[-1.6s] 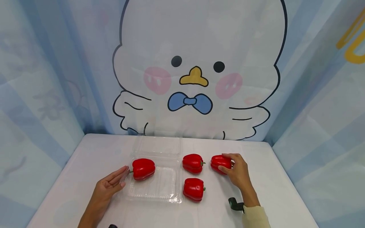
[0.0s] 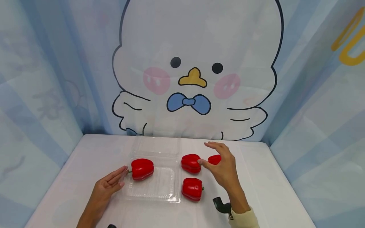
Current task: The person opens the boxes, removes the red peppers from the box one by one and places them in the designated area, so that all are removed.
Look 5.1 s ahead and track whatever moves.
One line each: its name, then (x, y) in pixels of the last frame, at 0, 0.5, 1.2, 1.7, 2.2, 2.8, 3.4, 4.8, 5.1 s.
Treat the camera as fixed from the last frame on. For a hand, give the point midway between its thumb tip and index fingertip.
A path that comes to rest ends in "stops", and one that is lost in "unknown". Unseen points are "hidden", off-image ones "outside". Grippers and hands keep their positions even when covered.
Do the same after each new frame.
right hand: (203, 151) (187, 155) (168, 161) (158, 163) (148, 165) (139, 167) stops

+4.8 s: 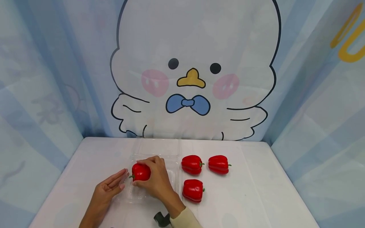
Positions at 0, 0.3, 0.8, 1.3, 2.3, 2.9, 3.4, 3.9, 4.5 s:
red bell pepper: (143, 172) (145, 173) (150, 173) (156, 175) (174, 177) (186, 177) (198, 174) (206, 177) (215, 179)
right hand: (137, 171) (139, 170) (144, 170) (152, 172) (169, 174) (181, 173) (194, 171) (202, 172) (211, 174)

